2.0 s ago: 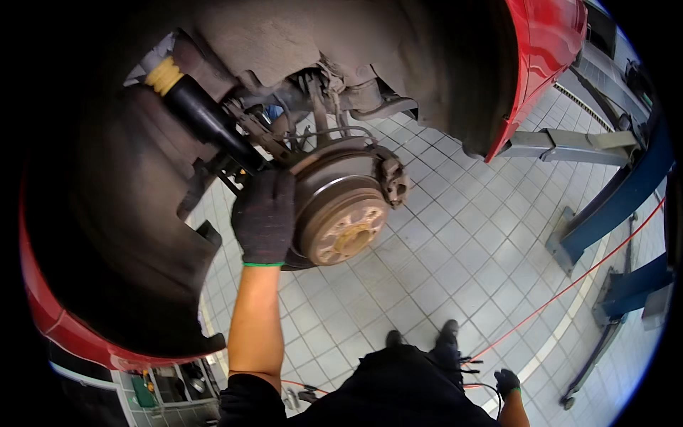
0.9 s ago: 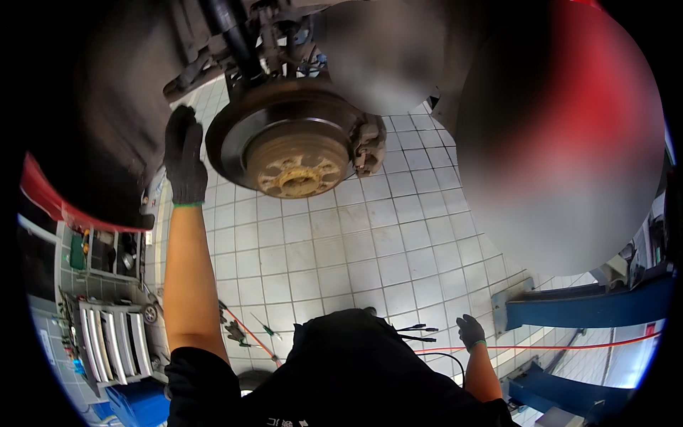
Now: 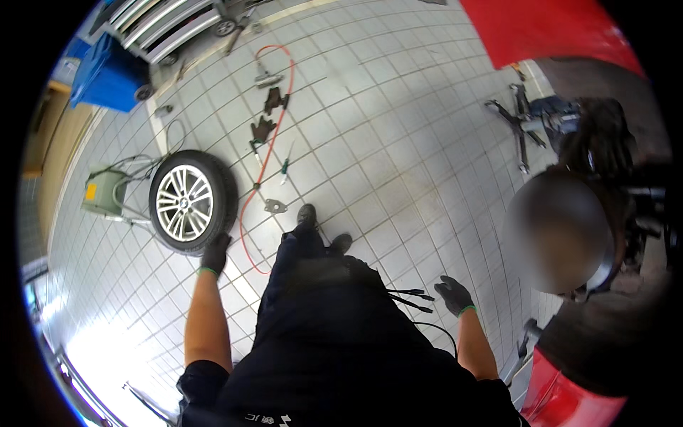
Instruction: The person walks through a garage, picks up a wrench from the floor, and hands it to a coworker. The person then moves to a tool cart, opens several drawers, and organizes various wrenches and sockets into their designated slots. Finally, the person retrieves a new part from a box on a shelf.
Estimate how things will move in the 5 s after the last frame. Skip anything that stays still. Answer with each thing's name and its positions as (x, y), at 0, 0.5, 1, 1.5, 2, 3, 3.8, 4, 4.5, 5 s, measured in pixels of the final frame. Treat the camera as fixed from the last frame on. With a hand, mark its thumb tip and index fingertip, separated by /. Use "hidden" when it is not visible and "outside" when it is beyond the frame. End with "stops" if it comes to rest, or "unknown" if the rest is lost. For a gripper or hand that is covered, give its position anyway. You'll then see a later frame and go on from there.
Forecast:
gray metal plate with holes: (275, 206) (275, 206) (275, 206) (271, 224) (284, 227) (265, 163) (173, 17) outside outside outside
green-handled screwdriver: (286, 164) (286, 164) (286, 164) (286, 164) (271, 158) (291, 76) outside outside outside outside
black-handled socket driver: (256, 151) (256, 151) (256, 151) (256, 151) (256, 151) (285, 79) outside outside outside outside
small white bottle: (283, 179) (283, 179) (283, 179) (283, 179) (283, 179) hidden outside outside outside outside
left hand: (221, 245)/(222, 239) (241, 283)/(237, 286) (238, 219)/(230, 228) (264, 202)/(257, 221) (278, 205)/(275, 209) (250, 122)/(248, 123) outside outside outside outside
right hand: (440, 286)/(447, 277) (431, 233)/(438, 222) (304, 117)/(312, 106) (292, 150)/(287, 150) (271, 161)/(271, 157) (285, 83)/(286, 82) outside outside outside outside

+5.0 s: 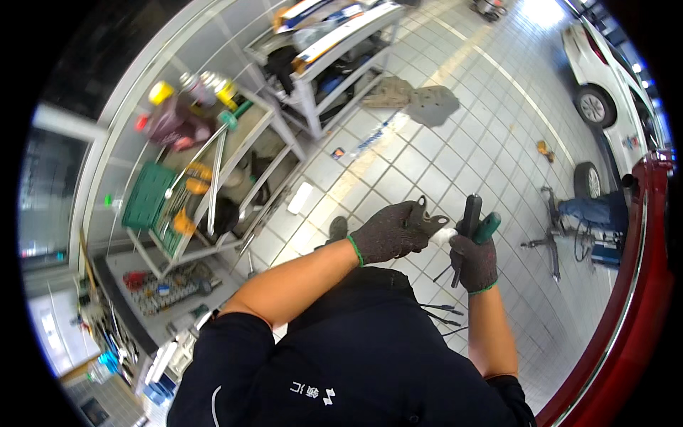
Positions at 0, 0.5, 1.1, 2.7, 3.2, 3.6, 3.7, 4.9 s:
gray metal plate with holes: (424, 219) (480, 99) (409, 74) (576, 79) (580, 86) (583, 91) stops
green-handled screwdriver: (485, 231) (567, 150) (612, 120) (641, 168) (642, 176) (643, 181) (643, 180) (642, 154)
black-handled socket driver: (467, 228) (559, 144) (606, 116) (638, 170) (640, 176) (641, 181) (641, 181) (640, 157)
small white bottle: (445, 235) (543, 134) (604, 105) (641, 175) (642, 181) (643, 185) (642, 186) (641, 166)
left hand: (424, 239)/(422, 222) (476, 110)/(475, 103) (412, 73)/(407, 73) (577, 82)/(572, 77) (576, 90)/(572, 85) (585, 99)/(581, 95) (587, 102)/(583, 98) (584, 94)/(582, 92)
right hand: (453, 238)/(457, 226) (551, 144)/(550, 147) (603, 111)/(604, 112) (641, 171)/(640, 174) (641, 179)/(640, 178) (642, 184)/(642, 183) (642, 183)/(641, 183) (641, 160)/(640, 160)

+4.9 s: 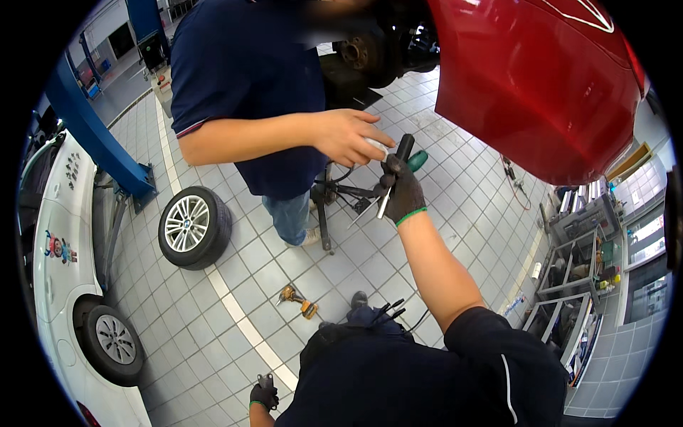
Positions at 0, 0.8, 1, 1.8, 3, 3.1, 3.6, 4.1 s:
gray metal plate with holes: (266, 383) (278, 384) (276, 364) (258, 300) (233, 310) (233, 315) (222, 293) (272, 272)
green-handled screwdriver: (414, 163) (406, 199) (422, 248) (415, 232) (384, 249) (384, 247) (399, 269) (436, 347)
black-handled socket driver: (397, 167) (396, 200) (418, 251) (410, 235) (377, 250) (375, 248) (392, 266) (434, 344)
left hand: (274, 379)/(272, 384) (286, 372)/(282, 374) (285, 353)/(281, 354) (265, 295)/(262, 299) (243, 299)/(241, 302) (242, 300)/(240, 303) (237, 290)/(234, 290) (315, 279)/(309, 274)
right hand: (393, 157)/(393, 160) (392, 213)/(399, 213) (424, 260)/(430, 253) (414, 243)/(422, 238) (381, 261)/(391, 255) (379, 261)/(390, 255) (394, 283)/(404, 277) (429, 356)/(434, 355)

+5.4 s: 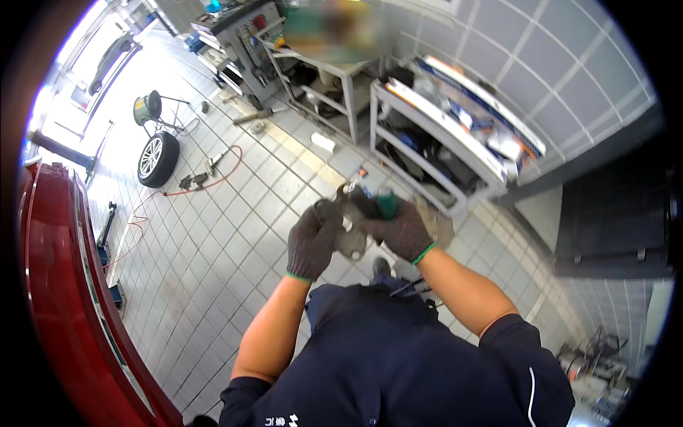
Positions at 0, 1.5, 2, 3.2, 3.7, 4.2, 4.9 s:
gray metal plate with holes: (350, 227) (319, 392) outside outside outside outside outside
green-handled screwdriver: (386, 206) (215, 117) (228, 197) (290, 333) (304, 351) (293, 373) (348, 393)
black-handled socket driver: (365, 205) (216, 127) (233, 204) (298, 333) (311, 353) (300, 375) (352, 395)
left hand: (334, 214)/(335, 205) (324, 389)/(326, 390) outside outside outside outside outside
right hand: (362, 223)/(366, 211) (216, 132)/(218, 132) (241, 209)/(233, 207) (302, 331)/(291, 333) (320, 349)/(315, 343) (309, 376)/(302, 366) (364, 397)/(357, 388)

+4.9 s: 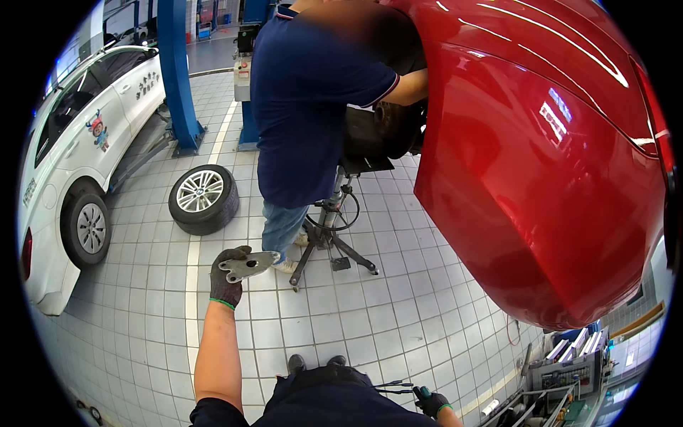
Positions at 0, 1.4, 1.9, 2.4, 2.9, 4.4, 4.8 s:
gray metal plate with holes: (249, 265) (368, 132) hidden hidden hidden hidden hidden
green-handled screwdriver: (425, 394) outside outside outside outside (591, 350) (602, 334)
black-handled socket driver: (417, 394) hidden outside outside outside (591, 347) (603, 331)
left hand: (233, 254)/(239, 254) (371, 144)/(369, 131) (355, 276)/(366, 267) (458, 390)/(463, 381) outside (593, 342)/(592, 341) (606, 325)/(602, 326)
right hand: (416, 405)/(421, 401) outside outside outside outside (592, 349)/(590, 350) (604, 330)/(601, 332)

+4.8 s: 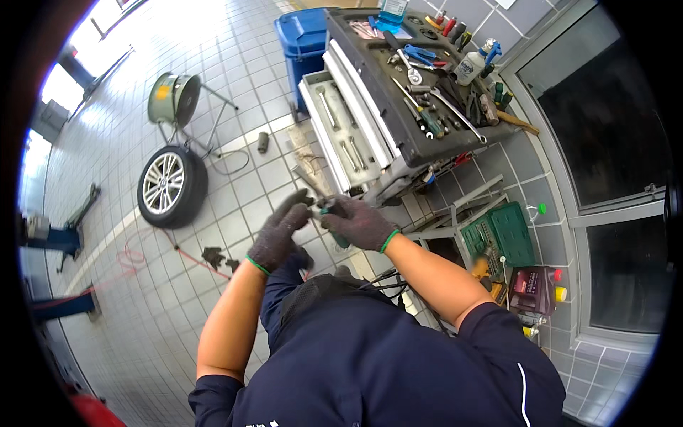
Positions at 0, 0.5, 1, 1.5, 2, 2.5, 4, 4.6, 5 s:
green-handled screwdriver: (338, 235) (285, 96) (322, 128) (435, 221) (440, 191) (429, 231) (459, 240) (494, 269) (449, 238)
black-handled socket driver: (324, 209) (316, 94) (318, 87) (434, 195) (448, 164) (432, 212) (464, 224) (497, 260) (453, 230)
orange cordless drill: (486, 275) (486, 275) (486, 275) (486, 275) (490, 275) (488, 273) (521, 296) (528, 296) (528, 296)
small chrome socket: hidden hidden hidden hidden hidden (430, 235) (459, 243) (493, 273) (484, 269)
left hand: (299, 205)/(299, 192) (296, 81)/(303, 87) (311, 100)/(324, 101) (434, 209)/(432, 211) (448, 182)/(443, 184) (435, 226)/(428, 228) (464, 239)/(457, 238) (495, 270)/(490, 271) (456, 243)/(450, 238)
right hand: (323, 222)/(324, 216) (301, 97)/(300, 103) (322, 130)/(328, 132) (432, 220)/(432, 232) (489, 291)/(493, 286) (497, 264)/(488, 267) (503, 299)/(516, 297) (491, 278)/(483, 277) (480, 267)/(478, 274)

